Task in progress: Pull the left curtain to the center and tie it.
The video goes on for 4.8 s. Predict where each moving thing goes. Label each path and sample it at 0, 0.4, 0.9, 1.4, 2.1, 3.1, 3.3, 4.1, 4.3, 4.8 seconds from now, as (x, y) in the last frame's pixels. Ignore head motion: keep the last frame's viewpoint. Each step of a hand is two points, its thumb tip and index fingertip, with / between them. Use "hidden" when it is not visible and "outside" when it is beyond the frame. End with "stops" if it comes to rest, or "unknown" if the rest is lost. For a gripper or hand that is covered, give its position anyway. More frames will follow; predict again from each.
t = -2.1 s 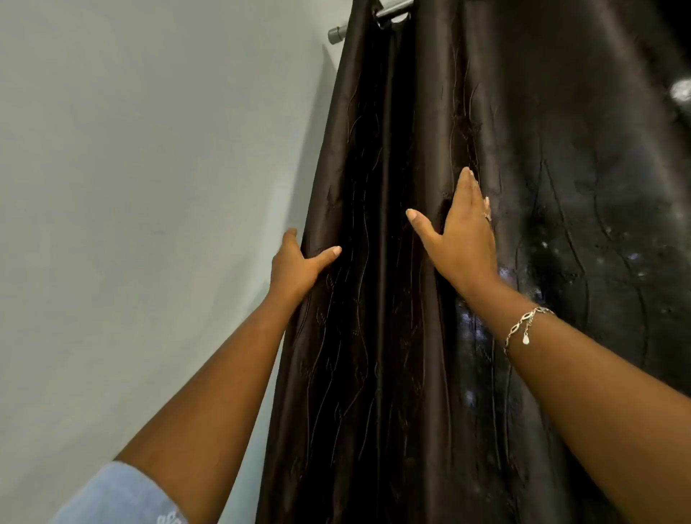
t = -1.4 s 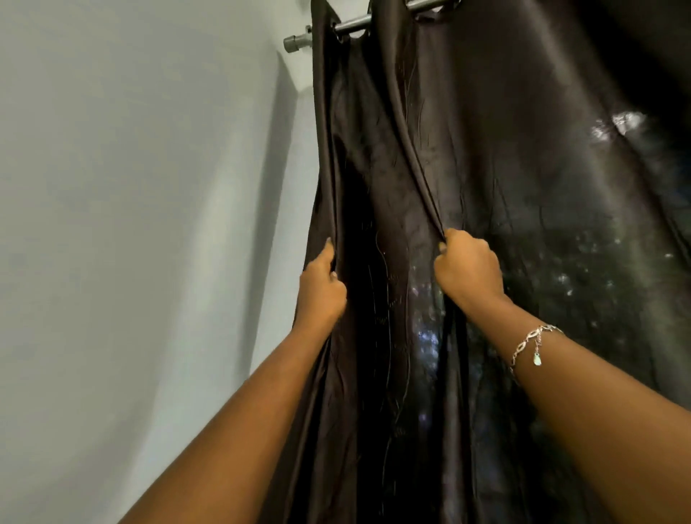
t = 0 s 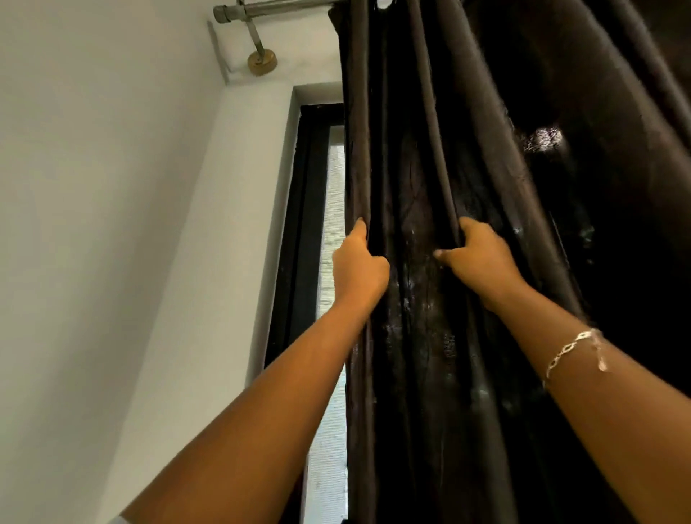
dark brown eyelet curtain: (464, 292) (428, 296) (421, 298) (441, 288) (382, 276) (397, 298) (417, 301) (357, 292) (290, 294) (276, 302)
left hand: (368, 262)/(363, 212) (325, 252)/(333, 225) (349, 218)/(330, 210) (360, 198)/(327, 185) (277, 174)/(272, 193) (331, 202)/(291, 191) (344, 213)/(295, 201) (297, 237)/(269, 213) (223, 205)/(236, 211) (219, 239)/(223, 231)
right hand: (437, 249)/(441, 232) (357, 256)/(352, 235) (368, 207)/(364, 236) (465, 168)/(511, 143) (306, 179)/(311, 180) (405, 161)/(425, 157) (468, 190)/(527, 125) (368, 187)/(369, 186) (274, 182)/(276, 183) (271, 206)/(270, 206)

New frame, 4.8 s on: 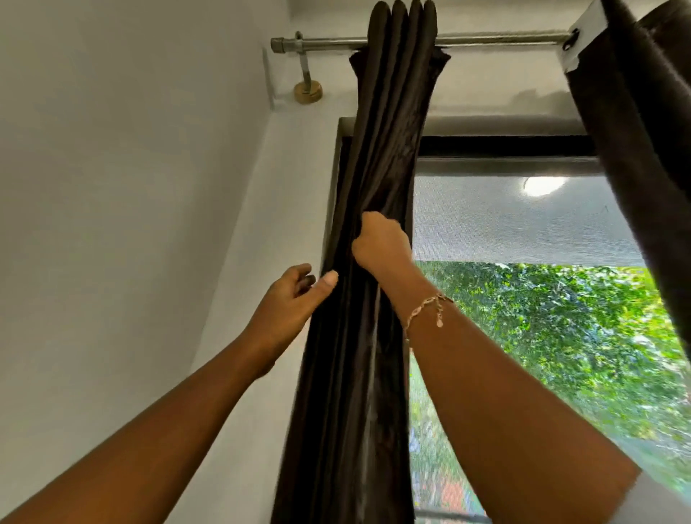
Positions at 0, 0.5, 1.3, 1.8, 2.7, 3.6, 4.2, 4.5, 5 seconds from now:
dark brown eyelet curtain: (362, 335) (416, 387) outside outside outside outside outside outside outside
left hand: (334, 269)/(318, 259) (407, 374)/(375, 338) outside outside outside outside outside outside outside
right hand: (364, 236)/(359, 235) (453, 301)/(457, 241) outside/(476, 516) outside outside outside outside outside outside

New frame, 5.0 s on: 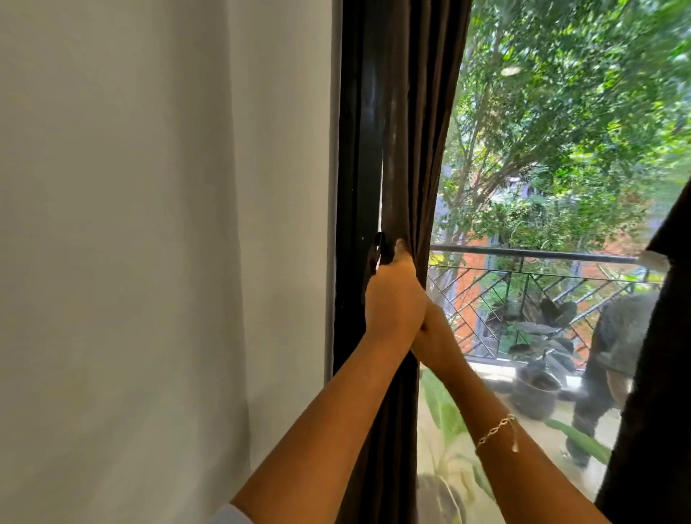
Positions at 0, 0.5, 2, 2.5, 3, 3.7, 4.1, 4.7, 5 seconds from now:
dark brown eyelet curtain: (410, 232) (410, 230) (409, 231) (407, 238) (404, 252) (387, 240) (390, 247) (399, 258) (407, 259)
left hand: (405, 262)/(394, 232) (398, 265)/(394, 253) (393, 265)/(383, 252) (377, 249)/(370, 246) (393, 254)/(400, 237) (394, 250)/(389, 250) (396, 258)/(392, 265) (394, 266)/(395, 280) (400, 265)/(402, 281)
right hand: (395, 313)/(389, 297) (418, 226)/(404, 220) (412, 236)/(407, 230) (414, 240)/(410, 228) (406, 273)/(401, 255) (431, 263)/(417, 257) (397, 251)/(387, 249) (414, 260)/(405, 262) (423, 258)/(418, 263)

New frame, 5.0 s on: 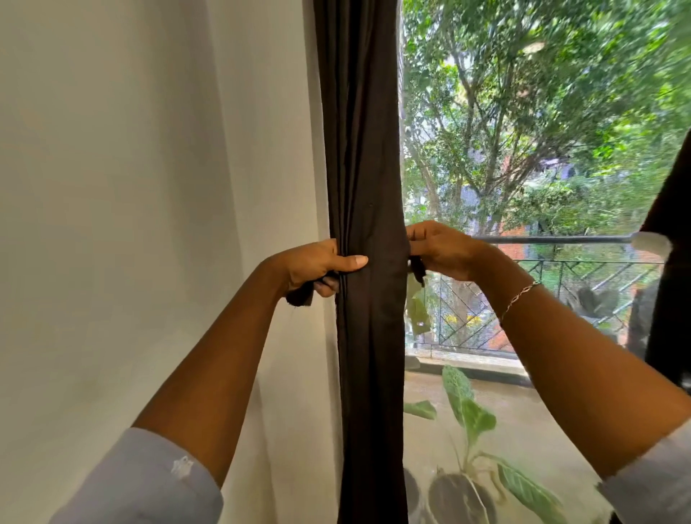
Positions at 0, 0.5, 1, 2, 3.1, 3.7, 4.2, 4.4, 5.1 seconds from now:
dark brown eyelet curtain: (371, 254) (373, 257) (378, 240) (388, 238) (370, 242) (340, 243) (339, 247) (346, 248) (365, 250)
left hand: (364, 261)/(366, 276) (366, 250)/(364, 260) (382, 217)/(384, 256) (406, 247)/(401, 262) (388, 258)/(369, 244) (345, 267)/(338, 255) (342, 250)/(343, 273) (346, 252)/(351, 256) (346, 284)/(352, 287)
right hand: (391, 252)/(380, 258) (394, 259)/(396, 274) (378, 258)/(371, 271) (395, 298)/(378, 302) (368, 219)/(368, 227) (353, 224)/(360, 232) (341, 280)/(334, 271) (345, 275)/(341, 285) (397, 276)/(387, 279)

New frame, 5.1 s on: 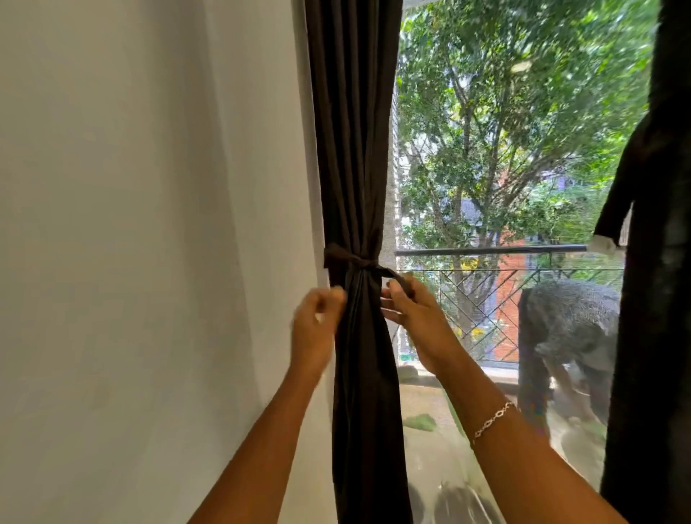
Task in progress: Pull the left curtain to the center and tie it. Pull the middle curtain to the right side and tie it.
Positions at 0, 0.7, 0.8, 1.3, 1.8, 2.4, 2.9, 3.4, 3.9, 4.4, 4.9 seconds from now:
dark brown eyelet curtain: (357, 259) (366, 239) (365, 214) (362, 67) outside stops
dark brown eyelet curtain: (653, 292) (653, 292) (653, 292) (653, 292) (653, 292) (653, 292) (653, 292) (653, 292) (653, 292) (653, 292) outside
left hand: (340, 291)/(346, 294) (379, 307)/(350, 279) (376, 260)/(342, 225) (375, 100)/(328, 63) (401, 143)/(378, 90) (526, 378)/(518, 333) outside outside outside outside outside
right hand: (387, 283)/(379, 286) (369, 297)/(381, 298) (375, 259)/(394, 243) (370, 57)/(397, 43) (398, 134)/(415, 80) (532, 373)/(553, 331) outside outside outside outside outside

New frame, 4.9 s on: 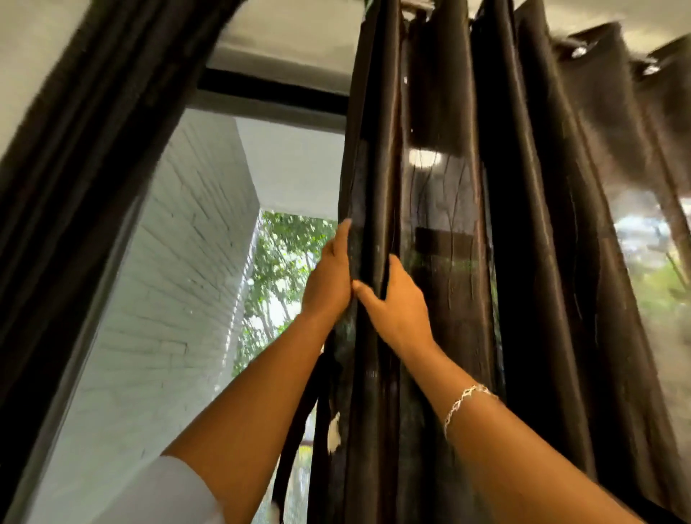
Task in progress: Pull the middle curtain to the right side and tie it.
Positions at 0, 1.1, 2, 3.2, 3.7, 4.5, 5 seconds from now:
dark brown eyelet curtain: (453, 281) (226, 217) (287, 283) (249, 232) (225, 236) (283, 262) (240, 250)
left hand: (352, 258)/(350, 219) (5, 207)/(28, 178) (193, 208)/(158, 198) (158, 206)/(136, 166) (108, 174)/(117, 185) (201, 193)/(169, 178) (182, 215)/(156, 188)
right hand: (356, 284)/(380, 257) (50, 211)/(51, 179) (299, 212)/(334, 181) (253, 179)/(248, 171) (142, 140)/(140, 145) (343, 214)/(370, 209) (265, 187)/(271, 179)

